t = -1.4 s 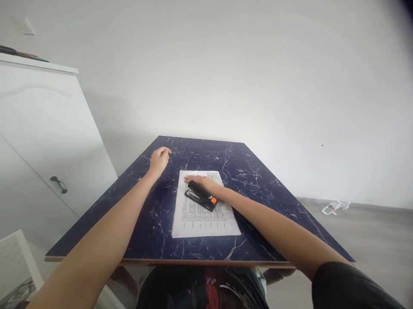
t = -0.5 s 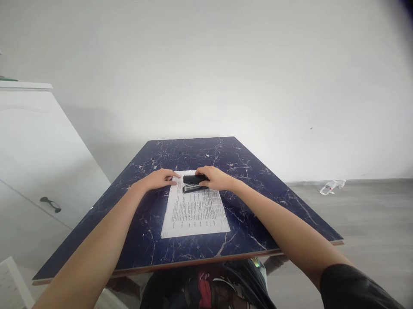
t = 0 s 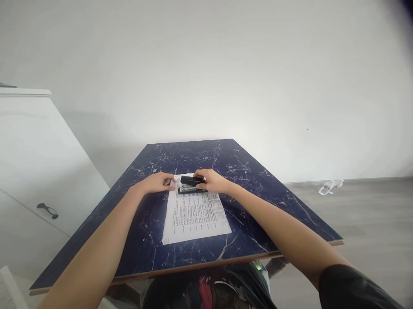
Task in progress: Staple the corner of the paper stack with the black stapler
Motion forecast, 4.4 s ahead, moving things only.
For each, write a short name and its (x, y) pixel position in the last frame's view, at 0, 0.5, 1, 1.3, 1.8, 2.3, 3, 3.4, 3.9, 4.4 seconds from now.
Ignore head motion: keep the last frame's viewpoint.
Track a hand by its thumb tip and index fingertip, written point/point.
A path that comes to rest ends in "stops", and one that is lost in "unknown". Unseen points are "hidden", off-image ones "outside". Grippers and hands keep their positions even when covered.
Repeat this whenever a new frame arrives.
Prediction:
black stapler with orange button: (193, 185) (194, 185) (194, 182) (194, 183) (194, 184) (192, 174) (192, 184) (191, 188) stops
small strip of staples: hidden hidden hidden hidden hidden hidden hidden hidden (191, 176) (228, 165)
left hand: (176, 189)/(176, 184) (176, 192)/(175, 185) (180, 196)/(185, 183) (180, 196)/(186, 183) (181, 196)/(185, 184) (172, 161)/(180, 170) (173, 158)/(174, 159) (191, 174)/(188, 164) (195, 178)/(192, 169) (154, 171)/(153, 166)
right hand: (197, 187)/(194, 181) (198, 187)/(195, 180) (197, 184)/(194, 178) (203, 180)/(196, 181) (201, 180)/(196, 179) (202, 177)/(191, 172) (190, 189)/(197, 187) (192, 181)/(187, 174) (193, 180)/(189, 176) (230, 166)/(228, 167)

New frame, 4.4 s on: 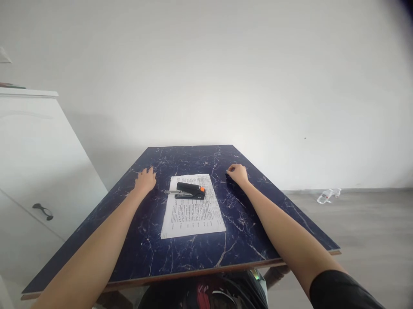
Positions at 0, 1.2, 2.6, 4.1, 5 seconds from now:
left hand: (154, 175)/(153, 170) (160, 181)/(159, 180) (175, 196)/(175, 194) (185, 197)/(183, 191) (177, 186)/(177, 187)
right hand: (229, 172)/(228, 172) (232, 173)/(227, 171) (231, 175)/(226, 172) (186, 192)/(187, 190) (187, 192)/(188, 190)

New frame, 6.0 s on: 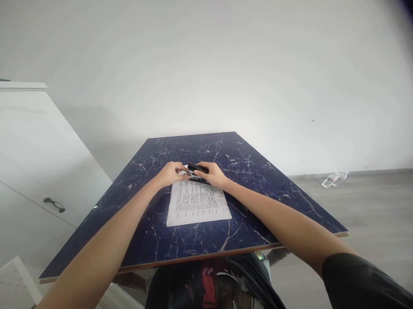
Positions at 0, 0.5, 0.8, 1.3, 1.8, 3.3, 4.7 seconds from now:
left hand: (191, 177)/(189, 174) (182, 182)/(184, 176) (180, 184)/(182, 178) (181, 182)/(181, 180) (163, 163)/(167, 159) (188, 174)/(187, 169) (182, 177)/(184, 175)
right hand: (195, 171)/(195, 170) (208, 176)/(195, 169) (208, 178)/(195, 166) (198, 179)/(194, 172) (201, 178)/(196, 173) (206, 166)/(203, 163) (206, 167)/(202, 163)

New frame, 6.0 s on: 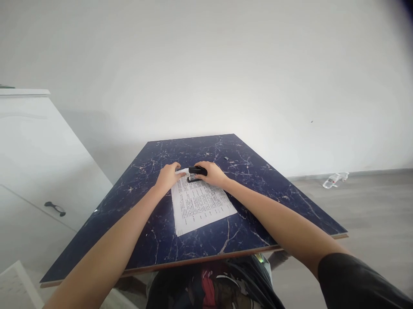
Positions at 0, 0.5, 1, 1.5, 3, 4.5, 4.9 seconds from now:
black stapler with orange button: (198, 174) (220, 166) (221, 178) (217, 182) (209, 184) (221, 180) (193, 174)
stack of printed paper: (199, 199) (194, 193) (183, 182) (177, 179) (180, 179) (180, 186) (183, 189)
left hand: (186, 174)/(181, 169) (177, 171)/(174, 170) (165, 160)/(163, 158) (159, 156)/(157, 155) (162, 157)/(160, 157) (165, 165)/(163, 164) (170, 170)/(159, 168)
right hand: (196, 176)/(194, 168) (219, 167)/(217, 162) (221, 180)/(211, 177) (217, 184)/(209, 182) (199, 176)/(208, 184) (223, 184)/(221, 183) (190, 173)/(194, 173)

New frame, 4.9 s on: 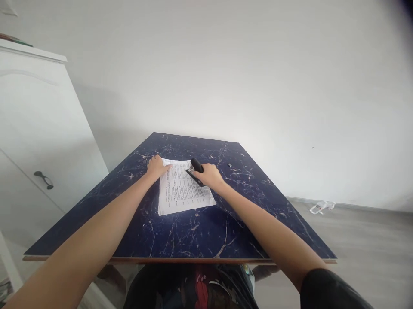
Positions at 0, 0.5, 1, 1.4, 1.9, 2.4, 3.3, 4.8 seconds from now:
black stapler with orange button: (196, 173) (189, 173) (213, 185) (233, 188) (196, 183) (157, 185) (203, 186) (197, 176)
stack of printed paper: (183, 185) (184, 186) (209, 200) (230, 200) (191, 200) (150, 208) (198, 199) (198, 199)
left hand: (173, 164)/(162, 160) (161, 158)/(161, 158) unknown
right hand: (194, 172)/(198, 172) (193, 159)/(192, 162) (211, 183)/(205, 176) (230, 170)/(226, 164) (189, 165)/(188, 159) (153, 167)/(148, 162) (202, 167)/(200, 167) (210, 175)/(203, 166)

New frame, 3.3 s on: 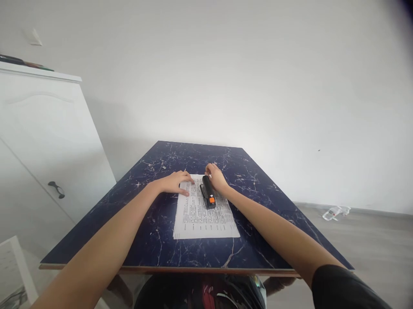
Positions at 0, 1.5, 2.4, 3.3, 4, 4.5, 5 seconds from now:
black stapler with orange button: (208, 192) (201, 183) (200, 177) (204, 184) stops
left hand: (189, 194)/(195, 184) (188, 194)/(193, 180) (187, 171)/(190, 170) (199, 167)/(195, 161) (188, 157)/(188, 157) (166, 171)/(168, 170) (161, 173)/(164, 172)
right hand: (206, 174)/(204, 173) (214, 181)/(207, 173) (209, 183)/(200, 181) (209, 178)/(211, 168) (220, 171)/(217, 173) (242, 176)/(241, 177) (241, 176)/(238, 173)

